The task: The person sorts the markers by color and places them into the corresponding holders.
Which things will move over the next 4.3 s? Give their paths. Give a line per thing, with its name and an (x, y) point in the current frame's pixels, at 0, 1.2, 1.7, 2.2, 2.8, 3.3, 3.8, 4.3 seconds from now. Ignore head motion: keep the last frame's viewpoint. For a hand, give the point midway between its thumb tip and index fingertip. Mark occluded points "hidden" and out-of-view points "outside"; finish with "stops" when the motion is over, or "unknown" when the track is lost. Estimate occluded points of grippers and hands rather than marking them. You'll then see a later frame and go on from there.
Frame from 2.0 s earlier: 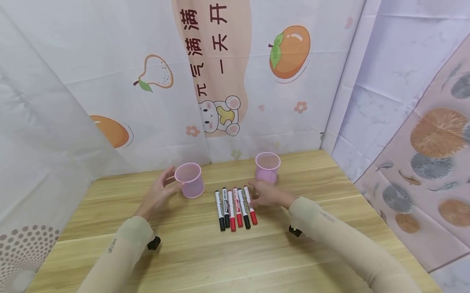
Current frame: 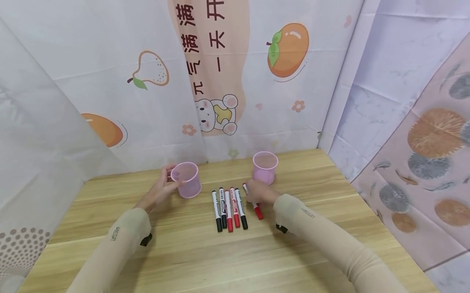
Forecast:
white marker with red cap: (253, 202) (254, 204) (249, 202) (238, 196) (227, 192) (220, 182) (207, 175) (191, 162)
right hand: (247, 200) (245, 200) (240, 193) (228, 186) (216, 181) (212, 170) (199, 162) (186, 146)

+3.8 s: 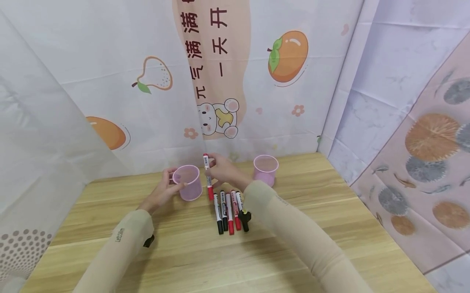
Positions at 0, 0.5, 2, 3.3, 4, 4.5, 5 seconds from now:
white marker with red cap: (209, 177) (194, 164) (181, 169) (182, 174) stops
right hand: (201, 164) (189, 149) (174, 155) (174, 162) (175, 167) stops

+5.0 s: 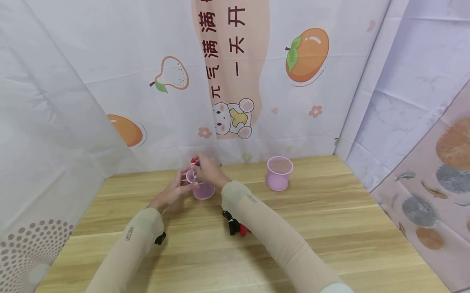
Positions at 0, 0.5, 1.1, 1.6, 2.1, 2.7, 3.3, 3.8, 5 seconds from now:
white marker with red cap: (251, 227) (251, 227) (251, 227) (251, 227) (251, 227) (251, 227) (251, 227) (251, 227) (252, 215)
right hand: (189, 165) (190, 162) (190, 163) (190, 162) (193, 163) (198, 160) (224, 157) (235, 183) (245, 204)

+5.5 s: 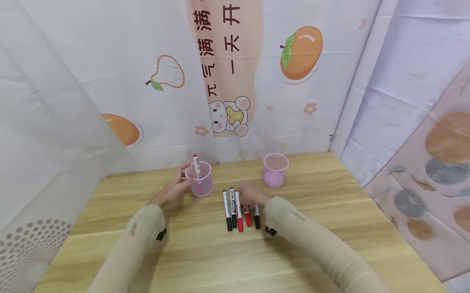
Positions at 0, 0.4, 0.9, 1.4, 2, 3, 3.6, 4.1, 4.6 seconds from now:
white marker with red cap: (246, 208) (245, 208) (245, 209) (246, 209) (245, 208) (234, 194) (222, 180) (210, 171) (202, 159)
right hand: (242, 201) (243, 202) (243, 201) (242, 199) (241, 201) (227, 181) (215, 166) (207, 154) (200, 144)

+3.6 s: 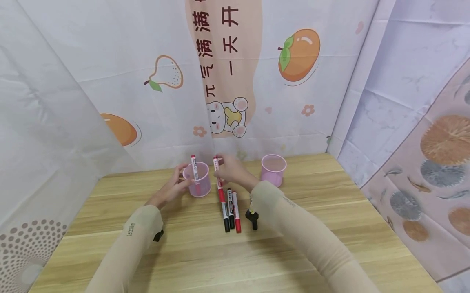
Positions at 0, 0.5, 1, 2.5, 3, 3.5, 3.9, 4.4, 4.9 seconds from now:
white marker with red cap: (219, 180) (210, 170) (202, 159) (198, 158) (197, 163) (197, 168) stops
right hand: (213, 166) (205, 154) (198, 144) (193, 145) (191, 154) (189, 159) (187, 160) (189, 158) (191, 158)

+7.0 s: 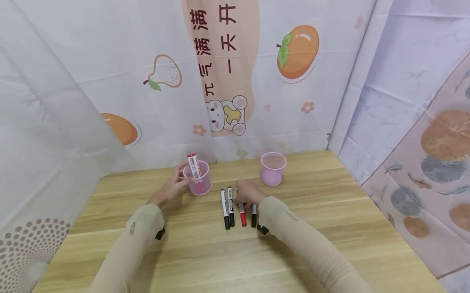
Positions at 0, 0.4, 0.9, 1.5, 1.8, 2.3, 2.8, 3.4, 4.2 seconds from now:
white marker with red cap: (242, 208) (241, 208) (240, 208) (241, 206) (239, 201) (230, 192) (219, 186) (214, 176) (206, 169)
right hand: (235, 202) (234, 201) (233, 203) (235, 201) (234, 195) (222, 183) (211, 173) (207, 163) (199, 155)

